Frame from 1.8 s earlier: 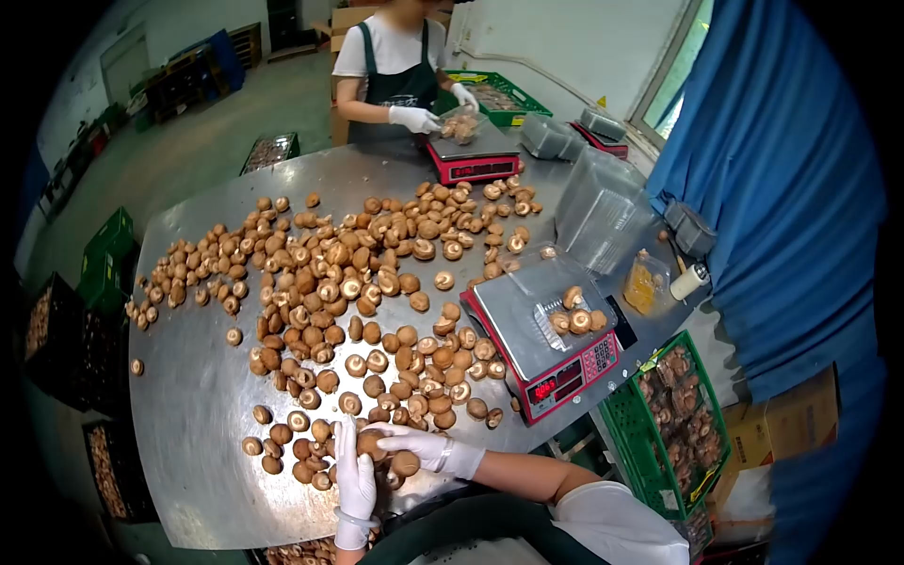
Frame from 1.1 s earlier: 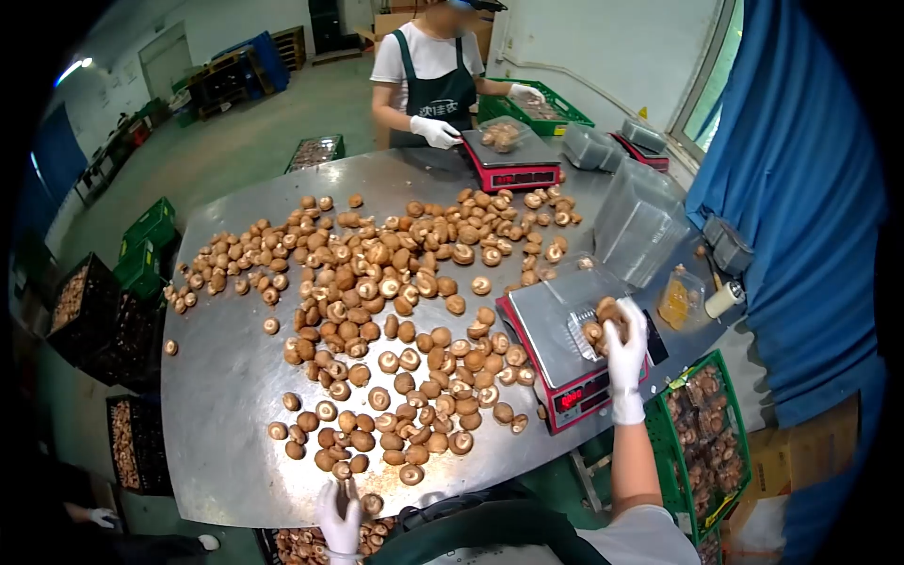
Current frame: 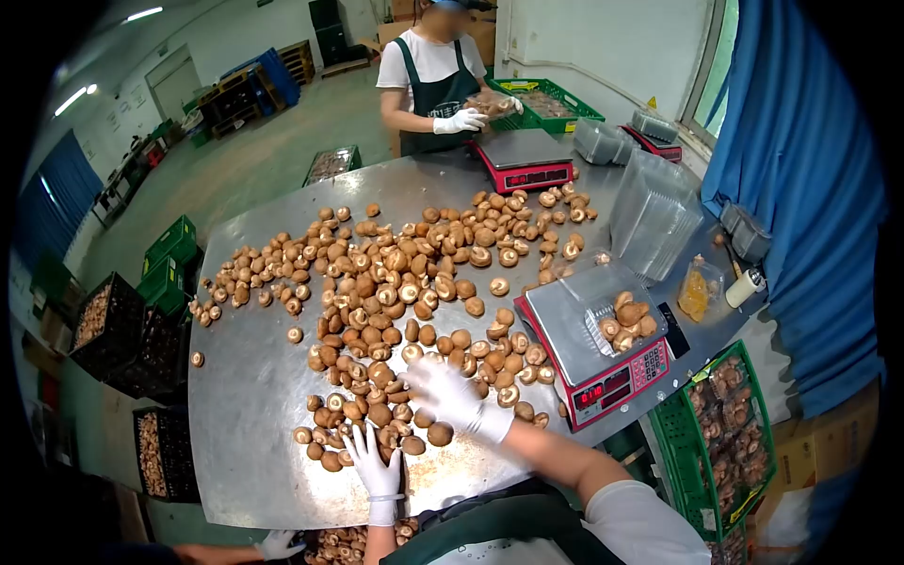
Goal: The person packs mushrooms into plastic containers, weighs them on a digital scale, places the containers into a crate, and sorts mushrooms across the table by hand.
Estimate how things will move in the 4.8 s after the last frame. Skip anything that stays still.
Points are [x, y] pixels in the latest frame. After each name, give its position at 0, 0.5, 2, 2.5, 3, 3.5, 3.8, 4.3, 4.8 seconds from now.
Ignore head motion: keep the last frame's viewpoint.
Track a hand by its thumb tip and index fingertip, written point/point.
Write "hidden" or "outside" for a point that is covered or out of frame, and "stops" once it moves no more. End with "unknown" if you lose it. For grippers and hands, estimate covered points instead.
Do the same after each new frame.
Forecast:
brown mushroom: hidden hidden [452, 436] [433, 458] [418, 473] hidden hidden hidden hidden
pair of brown mushrooms: hidden hidden hidden hidden [440, 399] [469, 403] [463, 402] [460, 426] [571, 318]
brown mushroom: hidden hidden hidden hidden hidden hidden hidden [397, 419] [366, 454]
left hand: [398, 452]/[369, 427] [415, 446]/[391, 423] [447, 454]/[448, 445] [413, 452]/[439, 435] [402, 466]/[424, 450] [365, 520]/[367, 508] [385, 436]/[367, 416] [372, 422]/[397, 409] [366, 459]/[355, 441]
right hand: [416, 400]/[407, 375] [445, 387]/[444, 357] [493, 385]/[485, 388] [483, 416]/[484, 404] [438, 414]/[439, 397] [465, 395]/[452, 387] [464, 382]/[446, 376] [471, 394]/[441, 403] [564, 323]/[565, 300]

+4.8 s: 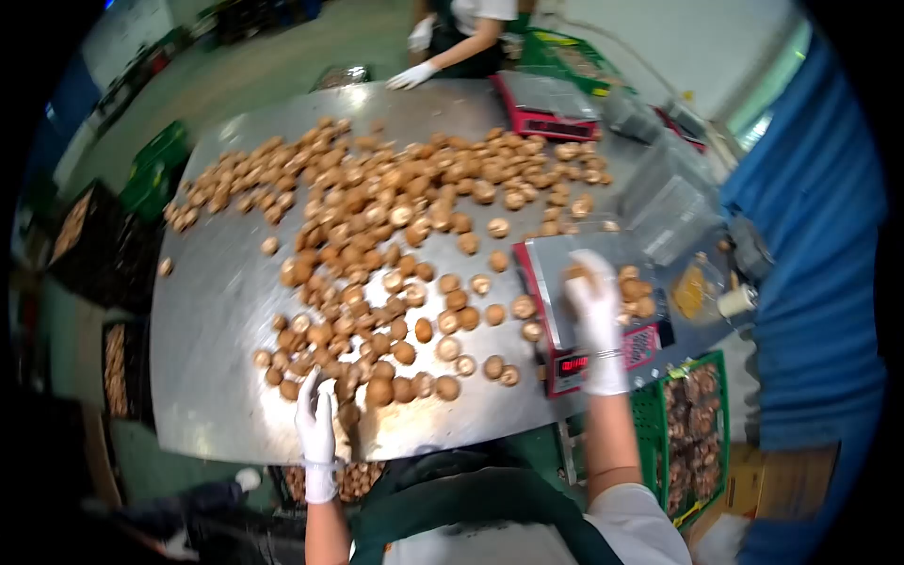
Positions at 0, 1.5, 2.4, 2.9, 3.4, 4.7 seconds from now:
clear plastic clamshell container: [626, 288] [626, 288] [615, 285] [596, 292] [600, 298] hidden
large brown mushroom: [379, 391] [402, 392] hidden hidden hidden hidden
left hand: [326, 395]/[317, 373] [373, 383]/[401, 372] [420, 427]/[417, 406] [597, 333]/[581, 314] [599, 328]/[592, 324] [638, 358]/[633, 345]
right hand: [571, 283]/[577, 258] [519, 327]/[479, 338] [684, 257]/[677, 247] [640, 236]/[633, 226] [659, 307]/[650, 313] [750, 275]/[758, 263]

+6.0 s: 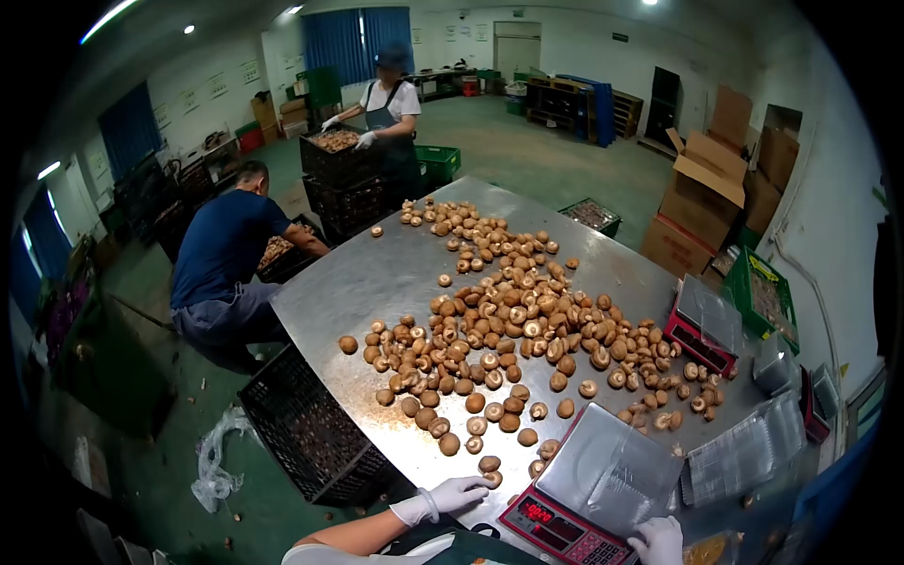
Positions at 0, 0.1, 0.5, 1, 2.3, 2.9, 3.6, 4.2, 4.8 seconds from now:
left hand: [487, 491]/[492, 486] [483, 490]/[489, 484] [450, 457]/[458, 453] [340, 340]/[336, 326] [351, 314]/[358, 314] [213, 224]/[224, 201] [196, 209]/[213, 178] [328, 328]/[338, 329] [330, 331]/[339, 334]
right hand: [636, 539]/[643, 528] [643, 535]/[651, 520] [617, 507]/[623, 496] [463, 443]/[469, 431] [493, 399]/[518, 383] [488, 406]/[512, 390] stops

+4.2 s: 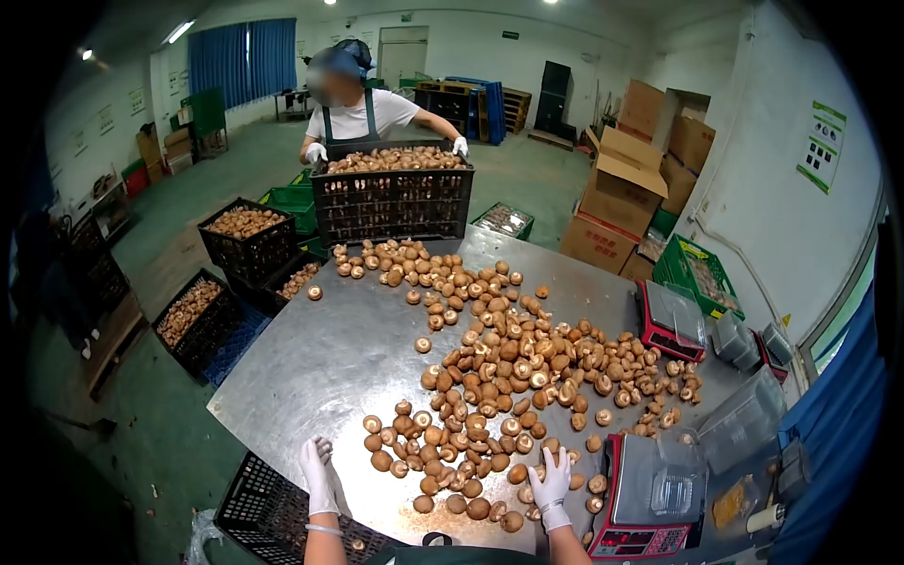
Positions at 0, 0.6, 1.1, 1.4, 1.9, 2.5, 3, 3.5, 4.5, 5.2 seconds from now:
left hand: [311, 442]/[321, 438] [316, 446]/[327, 446] [318, 447]/[328, 446] [318, 447]/[328, 445] [318, 447]/[328, 446] [318, 447]/[329, 446] [319, 446]/[329, 446] [319, 447]/[329, 446] [318, 446]/[329, 446] [336, 452]/[345, 449]

